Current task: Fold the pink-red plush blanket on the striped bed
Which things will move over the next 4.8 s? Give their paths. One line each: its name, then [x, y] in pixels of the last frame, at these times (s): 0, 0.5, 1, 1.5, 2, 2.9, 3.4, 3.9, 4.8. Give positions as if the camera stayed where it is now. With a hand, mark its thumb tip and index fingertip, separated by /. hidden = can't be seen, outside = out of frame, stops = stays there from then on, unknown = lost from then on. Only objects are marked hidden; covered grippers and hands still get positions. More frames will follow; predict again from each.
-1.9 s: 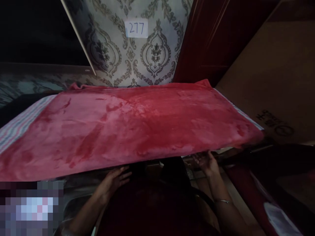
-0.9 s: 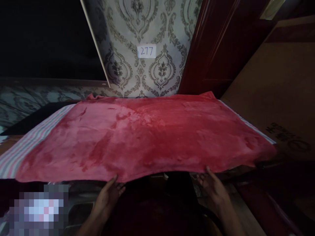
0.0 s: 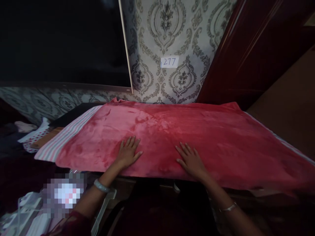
pink-red plush blanket: [170, 140] [170, 140] [170, 140] [170, 140] [170, 140] [173, 127] [175, 130] [173, 131] [170, 133]
left hand: [142, 151]/[140, 139] [116, 144]/[109, 136] [147, 140]/[147, 130] [138, 120]/[134, 116] [158, 113]/[157, 109] unknown
right hand: [177, 157]/[176, 146] [178, 158]/[175, 148] [170, 138]/[168, 130] [193, 126]/[193, 122] [164, 115]/[163, 110] [226, 108]/[228, 106] [228, 105]/[229, 101] unknown

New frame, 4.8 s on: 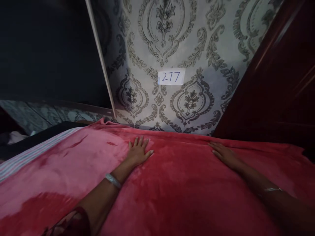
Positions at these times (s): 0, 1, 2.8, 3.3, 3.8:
pink-red plush blanket: [167, 190] [167, 190] [154, 180] [156, 182] [165, 188]
left hand: [152, 151]/[148, 140] [150, 145]/[150, 138] [104, 127]/[106, 121] [108, 127]/[107, 120] unknown
right hand: [211, 149]/[207, 143] [199, 150]/[201, 143] [167, 164]/[168, 152] [167, 162]/[168, 151] [166, 161]/[167, 150]

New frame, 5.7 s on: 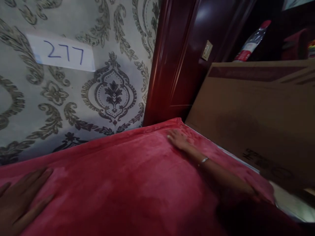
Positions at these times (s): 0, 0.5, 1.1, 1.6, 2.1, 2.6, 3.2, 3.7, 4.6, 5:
pink-red plush blanket: [106, 200] [106, 200] [106, 200] [106, 200] [106, 200] [106, 200] [106, 200] outside outside outside
right hand: [168, 138]/[167, 133] [198, 140]/[198, 136] [187, 147]/[185, 142] [169, 216]/[160, 189] outside/[147, 214] outside/[145, 212] [156, 226]/[148, 205] [118, 212]/[117, 209] [122, 200]/[122, 199] [126, 197]/[127, 195]

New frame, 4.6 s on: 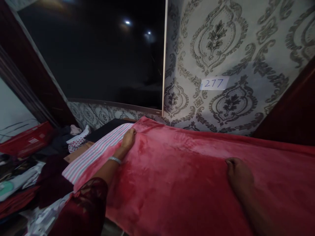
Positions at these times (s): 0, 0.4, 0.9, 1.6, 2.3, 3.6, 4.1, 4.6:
pink-red plush blanket: [202, 180] [201, 180] [202, 178] [204, 178] [205, 180] [197, 185] [201, 184] [208, 183]
left hand: [134, 133]/[136, 133] [136, 137]/[139, 136] [138, 140]/[137, 141] [124, 132]/[121, 132] [131, 144]/[135, 139] [122, 121]/[124, 121] [125, 127]/[126, 126] [124, 137]/[124, 138]
right hand: [227, 161]/[224, 162] [231, 160]/[229, 162] [218, 168]/[216, 164] [217, 169]/[216, 168] [216, 168]/[216, 169] [211, 165]/[208, 161] [230, 160]/[225, 161] [218, 170]/[220, 165]

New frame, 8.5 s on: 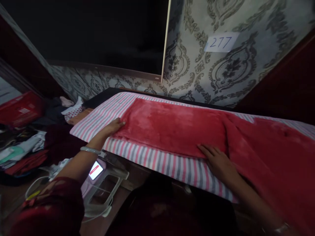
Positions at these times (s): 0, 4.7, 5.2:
pink-red plush blanket: [217, 138] [222, 146] [205, 146]
left hand: [126, 122]/[124, 122] outside/[299, 116] [266, 117]/[249, 103]
right hand: [208, 156]/[197, 145] outside [256, 164]/[256, 140]

